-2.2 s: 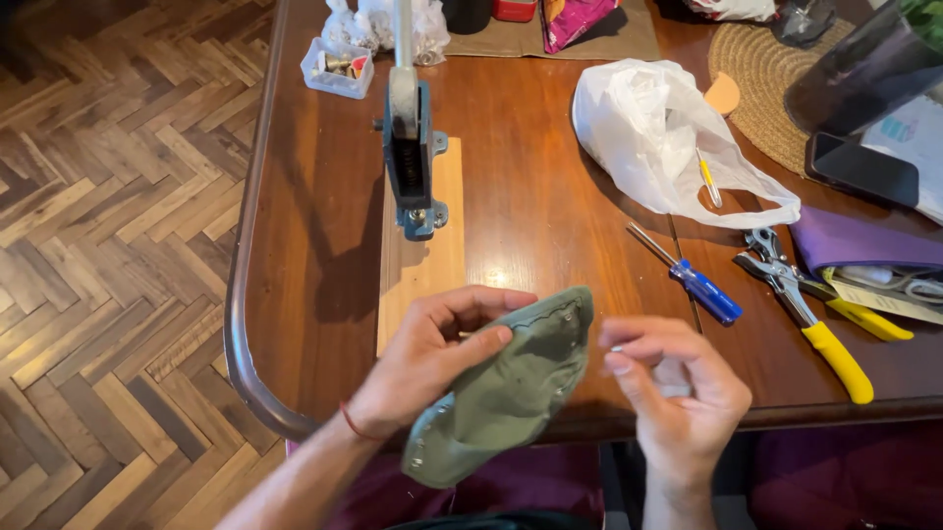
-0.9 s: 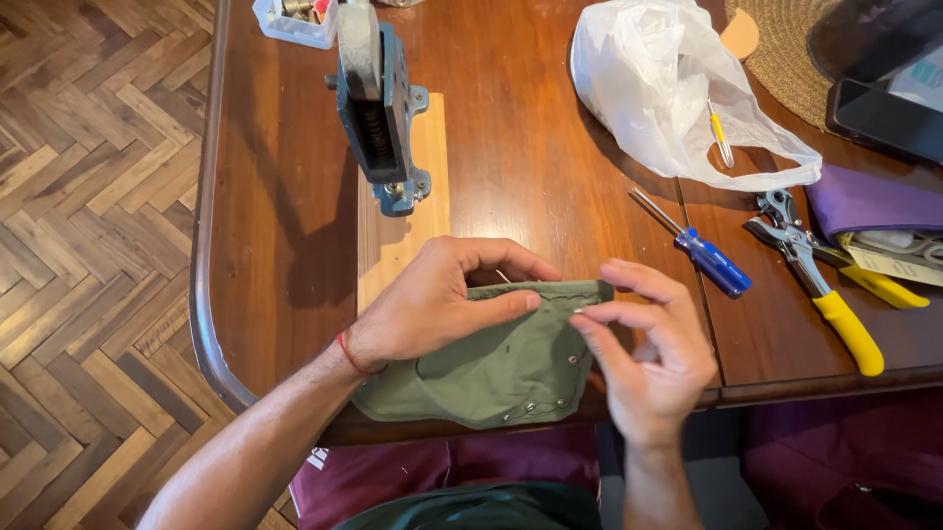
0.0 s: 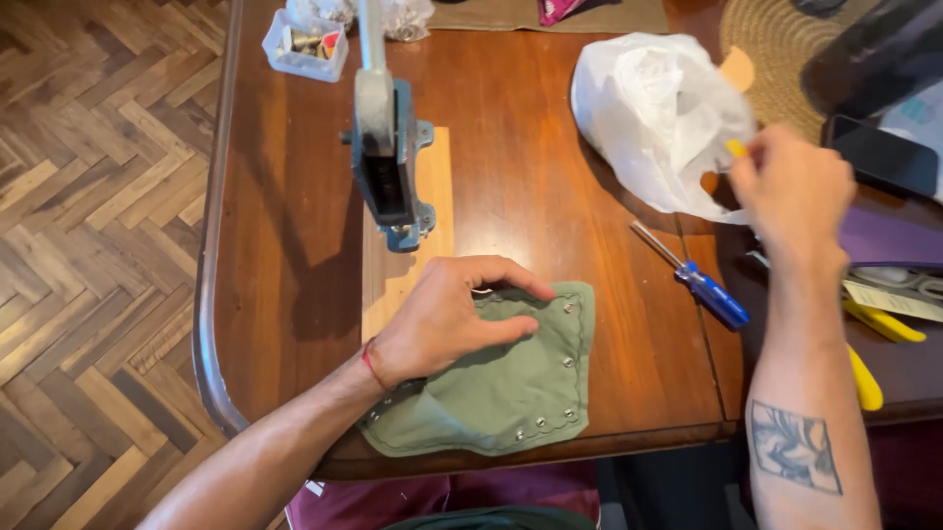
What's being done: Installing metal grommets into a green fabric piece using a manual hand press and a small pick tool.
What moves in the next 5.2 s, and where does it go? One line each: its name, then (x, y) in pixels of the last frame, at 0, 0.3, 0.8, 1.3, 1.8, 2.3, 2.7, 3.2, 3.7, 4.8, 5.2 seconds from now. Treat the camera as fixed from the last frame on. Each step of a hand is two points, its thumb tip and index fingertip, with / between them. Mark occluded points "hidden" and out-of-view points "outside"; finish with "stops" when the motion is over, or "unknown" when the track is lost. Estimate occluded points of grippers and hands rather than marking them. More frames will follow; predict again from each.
green fabric piece: (494, 375) (494, 386) (483, 383) (483, 379) (481, 380) (481, 379) (481, 380) (480, 385) (473, 391) (476, 401) (480, 402)
yellow-handled pick tool: (738, 150) (788, 241) (570, 347) (565, 342) (557, 335) (573, 339) (576, 342) (582, 333) (572, 343) (587, 347) (597, 346)
left hand: (535, 324)/(548, 300) (533, 334)/(552, 307) (537, 327)/(549, 299) (532, 326)/(549, 298) (528, 325)/(548, 300) (529, 327)/(548, 302) (529, 327)/(549, 299) (534, 338)/(552, 308) (533, 344)/(550, 318) (549, 333)/(547, 336) (548, 335)/(543, 337)
right hand: (741, 159)/(752, 158) (803, 256)/(822, 266) (589, 378)/(604, 370) (582, 375)/(590, 376) (571, 367)/(574, 366) (581, 368)/(588, 358) (581, 367)/(588, 360) (590, 350)/(595, 347) (573, 356)/(579, 353) (590, 358)/(597, 350) (599, 351)/(607, 344)

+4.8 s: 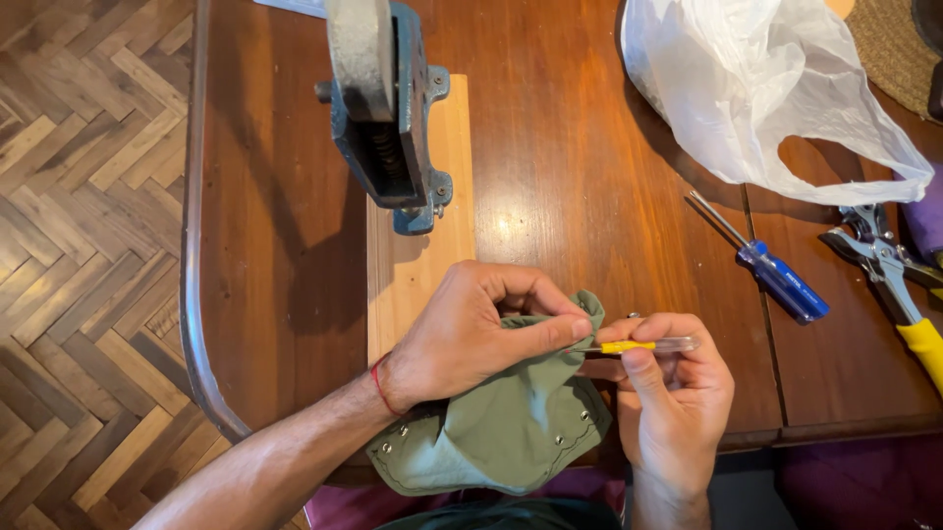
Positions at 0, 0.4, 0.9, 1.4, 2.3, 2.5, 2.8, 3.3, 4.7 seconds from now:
green fabric piece: (498, 406) (502, 407) (502, 407) (514, 394) (509, 451) (529, 469) (515, 461) (510, 410) outside
yellow-handled pick tool: (634, 346) (645, 344) (624, 349) (694, 292) (667, 289) stops
small metal grommet: (634, 315) (634, 315) (634, 315) (634, 315) (600, 330) (638, 332) (702, 335) (599, 416) hidden
left hand: (586, 328)/(582, 329) (584, 330)/(578, 331) (582, 324)/(569, 329) (572, 320)/(579, 302) (574, 404)/(589, 368) (592, 424)/(602, 420) (552, 397)/(566, 396) (490, 352)/(505, 337) outside
right hand: (632, 352)/(640, 341) (644, 346)/(651, 335) (616, 351)/(633, 345) (682, 299)/(711, 309) (610, 328)/(606, 326) (572, 390)/(581, 379) (708, 343)/(704, 333) (608, 440)/(639, 434) outside

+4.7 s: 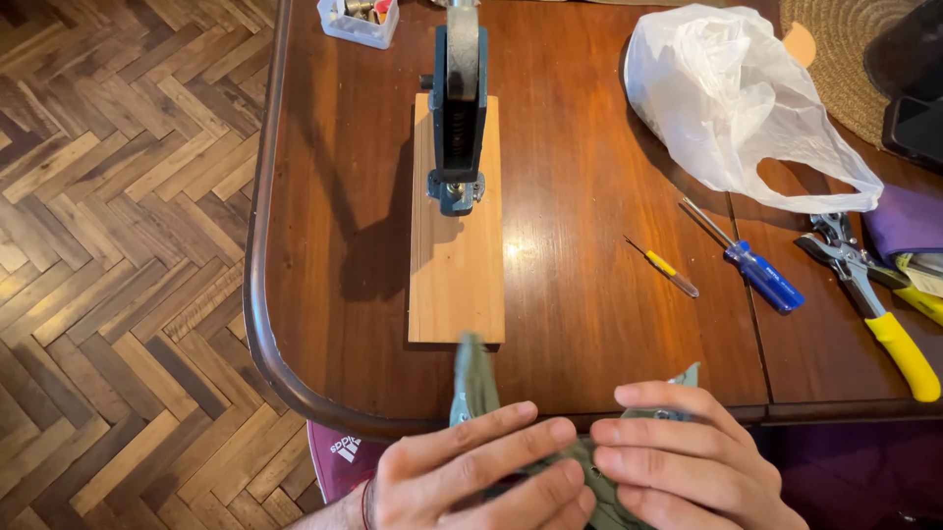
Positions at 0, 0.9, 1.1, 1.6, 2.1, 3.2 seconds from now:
green fabric piece: (578, 464) (575, 441) (583, 453) (534, 420) (512, 385) (455, 297)
small metal grommet: hidden hidden (581, 477) (556, 387) (528, 342) hidden
left hand: (583, 481)/(586, 487) (518, 527)/(540, 461) (547, 501)/(611, 352) (557, 407)/(519, 372) (520, 359)/(465, 340) (444, 191)/(424, 149)
right hand: (613, 486)/(627, 493) (637, 470)/(618, 461) (598, 447)/(604, 460) (557, 361)/(569, 321) (544, 349)/(546, 338) (482, 193)/(492, 217)

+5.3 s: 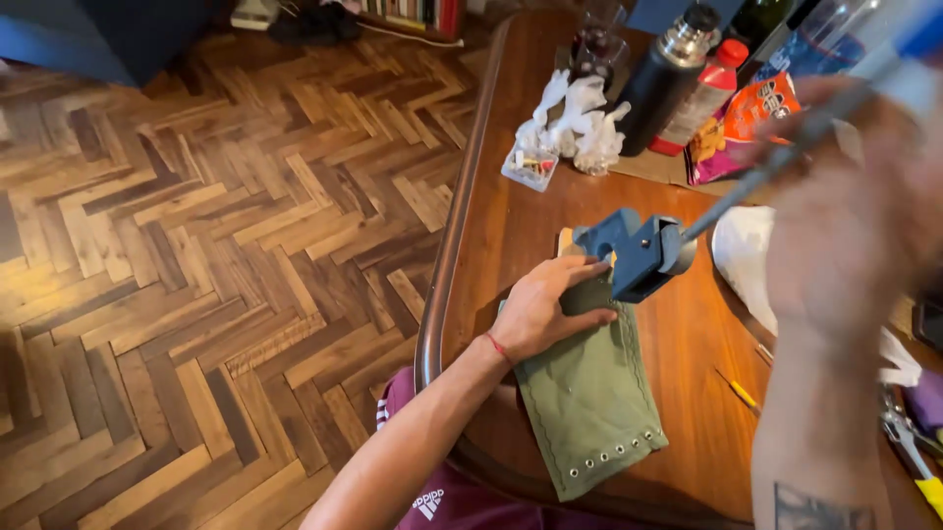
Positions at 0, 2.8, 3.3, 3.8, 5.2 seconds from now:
green fabric piece: (586, 386) (578, 427) (679, 417) (628, 431) (635, 428)
blue manual hand press with lever: (641, 253) (677, 288) stops
left hand: (610, 316)/(603, 262) (533, 343)/(535, 336) (635, 380)/(647, 371) (492, 432)/(519, 422) (587, 493)/(588, 486)

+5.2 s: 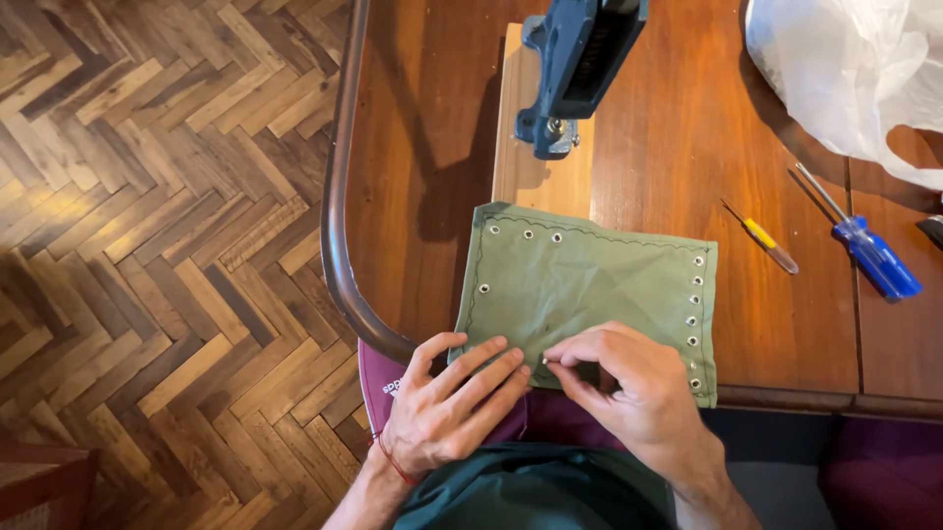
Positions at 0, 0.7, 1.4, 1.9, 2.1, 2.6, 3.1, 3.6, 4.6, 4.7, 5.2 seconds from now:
green fabric piece: (589, 302) (590, 297) (575, 323) (576, 349) (584, 359) (577, 365) (579, 364) (576, 361) (565, 208) (563, 211) (555, 221)
left hand: (523, 384)/(526, 375) (520, 371)/(531, 367) (554, 403)/(546, 354) (554, 399)/(545, 380) (566, 413)/(551, 377) (555, 408)/(544, 369) (567, 410)/(542, 344) (566, 406)/(535, 343) (548, 123)/(512, 79) (544, 115)/(515, 78) (537, 145)/(533, 122)
right hand: (551, 363)/(559, 364) (546, 363)/(557, 374) (571, 390)/(631, 354) (576, 413)/(615, 372) (581, 409)/(626, 374) (574, 406)/(595, 370) (578, 400)/(598, 374) (575, 394)/(610, 358) (567, 131)/(586, 105) (560, 124)/(579, 102) (556, 118)/(581, 102)

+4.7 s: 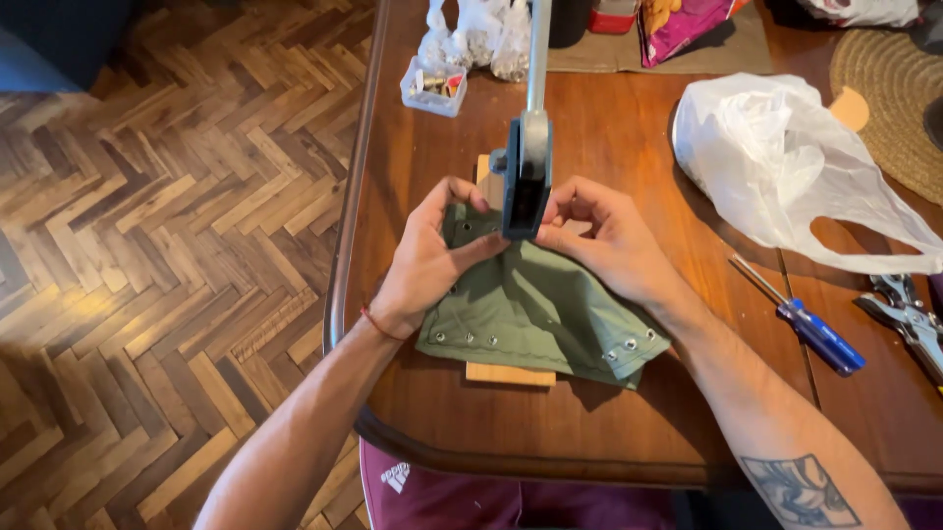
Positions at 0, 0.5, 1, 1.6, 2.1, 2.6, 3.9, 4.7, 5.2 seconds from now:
blue manual hand press with lever: (525, 171) (525, 171) (525, 171) (525, 171) (525, 171) (525, 171) (464, 180) (536, 177) (499, 176)
left hand: (509, 231)/(484, 203) (507, 252)/(503, 233) (491, 255)/(494, 247) (489, 253)/(494, 250) (488, 253)/(495, 242) (507, 254)/(500, 246) (522, 244)/(516, 224) (520, 249)/(519, 231) (503, 246)/(481, 183)
right hand: (525, 234)/(540, 215) (522, 229)/(542, 215) (523, 236)/(526, 234) (532, 244)/(541, 242) (546, 247)/(554, 251) (531, 235)/(551, 232) (789, 153)/outside (765, 375)/(762, 338) outside

